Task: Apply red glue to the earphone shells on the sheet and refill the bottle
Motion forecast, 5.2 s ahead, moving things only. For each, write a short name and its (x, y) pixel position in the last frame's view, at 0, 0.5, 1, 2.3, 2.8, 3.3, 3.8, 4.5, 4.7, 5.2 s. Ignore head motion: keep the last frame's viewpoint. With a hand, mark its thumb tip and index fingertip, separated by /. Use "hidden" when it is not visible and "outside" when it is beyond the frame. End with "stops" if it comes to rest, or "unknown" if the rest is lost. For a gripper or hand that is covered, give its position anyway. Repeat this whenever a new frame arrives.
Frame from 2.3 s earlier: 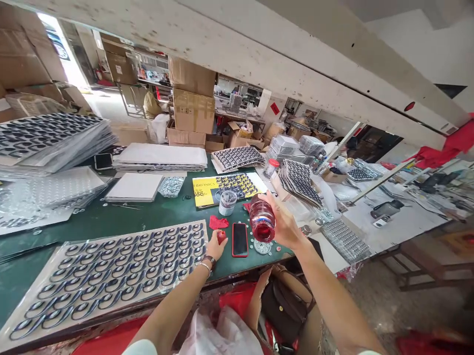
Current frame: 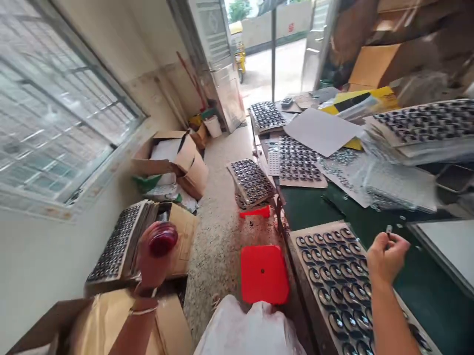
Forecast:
dark red glue jar: hidden (116, 217) (128, 162) (171, 97) (177, 89) (175, 85) stops
metal tweezers: (389, 232) (177, 217) (144, 157) (176, 86) (182, 79) hidden hidden hidden hidden (182, 72)
right hand: (374, 235)/(377, 232) (180, 208)/(182, 212) (154, 156)/(149, 155) (176, 86)/(176, 87) (184, 80)/(183, 81) (181, 78)/(180, 79) (181, 78)/(180, 78) (181, 75)/(181, 76) (182, 75)/(181, 77) (183, 73)/(183, 73)

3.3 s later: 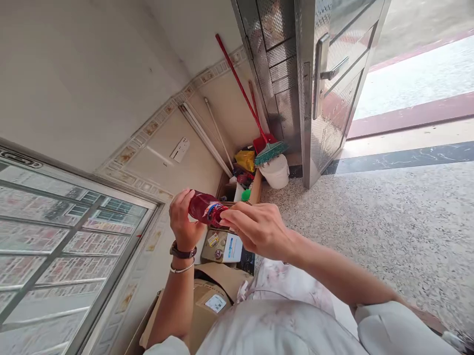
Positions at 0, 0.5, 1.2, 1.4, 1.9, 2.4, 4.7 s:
dark red glue jar: (207, 209) (212, 170) (211, 163) (213, 164) (213, 167) (211, 175) hidden
metal tweezers: hidden hidden hidden hidden (238, 136) (232, 135) (227, 173)
left hand: (208, 208)/(193, 193) (214, 173)/(203, 158) (215, 167)/(202, 151) (215, 167)/(203, 150) (215, 170)/(202, 154) (217, 177)/(201, 167) unknown
right hand: (231, 221)/(224, 220) (233, 161)/(228, 163) (233, 145)/(230, 150) (235, 147)/(232, 151) (242, 138)/(241, 139) (238, 136)/(235, 136) (225, 169)/(227, 171)

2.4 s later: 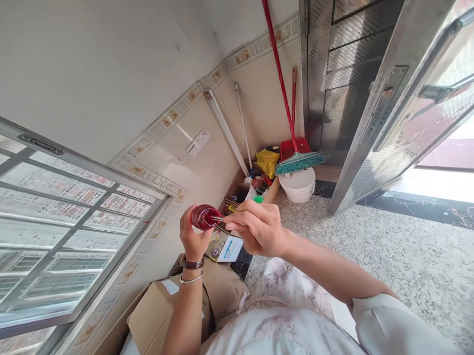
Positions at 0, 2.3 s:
metal tweezers: (221, 220) (241, 180)
right hand: (232, 222)/(226, 223) (239, 173)/(241, 176)

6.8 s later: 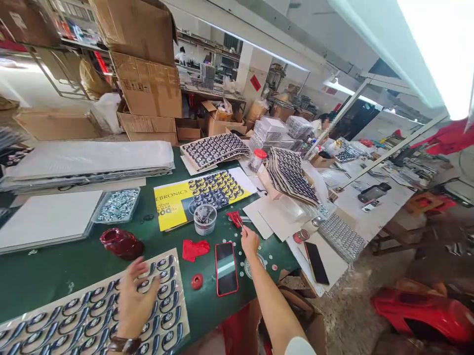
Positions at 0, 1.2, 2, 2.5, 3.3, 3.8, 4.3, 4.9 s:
small red squeeze bottle: (197, 282) (197, 282) (197, 282) (197, 282) (197, 282) (197, 282) (197, 282) (120, 320)
metal tweezers: (242, 225) (243, 252) outside hidden outside (242, 314) (233, 265) (226, 231)
crumpled stained red rag: (234, 218) (229, 236) (175, 316) outside (52, 315) (45, 304) (38, 292) (38, 292)
left hand: (160, 267)/(141, 254) (234, 232)/(238, 233) (179, 350)/outside outside outside unknown
right hand: (242, 227)/(244, 227) (250, 266)/(244, 256) outside unknown

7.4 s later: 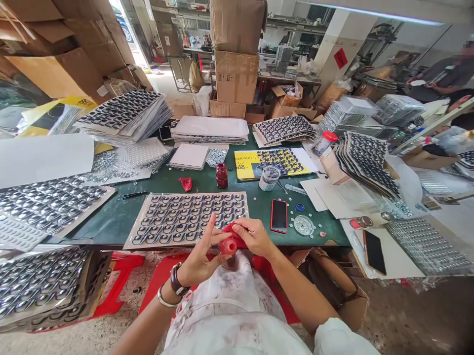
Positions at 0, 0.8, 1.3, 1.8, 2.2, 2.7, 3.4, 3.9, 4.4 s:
small red squeeze bottle: (228, 247) (205, 233) (205, 233) (210, 247) (215, 261) (214, 260) (206, 263) (193, 247) (213, 254)
bright red cloth: (235, 234) (224, 231) (225, 231) (216, 232) (225, 229) (221, 232) (251, 207) (250, 234) (241, 243)
left hand: (228, 254)/(211, 215) (206, 225)/(212, 210) (211, 239)/(218, 227) unknown
right hand: (235, 225)/(229, 230) (229, 224)/(223, 216) (215, 225)/(208, 225) (220, 231)/(212, 215) (229, 225)/(228, 232) (232, 235)/(227, 231) (252, 203)/(252, 206) (250, 232)/(248, 230) (242, 250)/(239, 242)

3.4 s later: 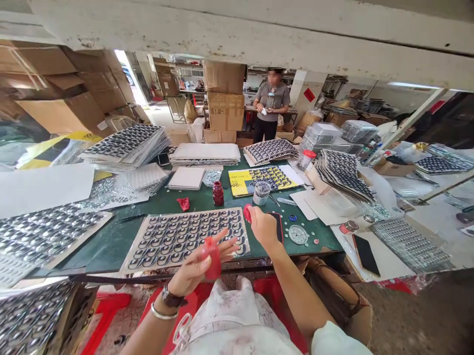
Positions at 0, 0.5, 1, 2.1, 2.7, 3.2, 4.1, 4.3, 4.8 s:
small red squeeze bottle: (212, 259) (196, 257) (214, 267) (237, 244) (244, 236) (260, 222) stops
bright red cloth: (247, 214) (249, 244) (241, 257) (256, 260) (256, 253) (275, 255) (253, 254) stops
left hand: (213, 260)/(229, 232) (207, 259)/(207, 246) (224, 269)/(222, 259) (241, 247)/(238, 243) (249, 237)/(247, 234) (267, 226)/(265, 221) (252, 246)/(250, 242) stops
right hand: (248, 209)/(248, 214) (249, 243)/(247, 242) (243, 264)/(239, 257) (255, 253)/(253, 250) (255, 245)/(255, 247) (276, 249)/(275, 248) (256, 257)/(251, 252) (257, 261)/(251, 253) (258, 262)/(251, 254)

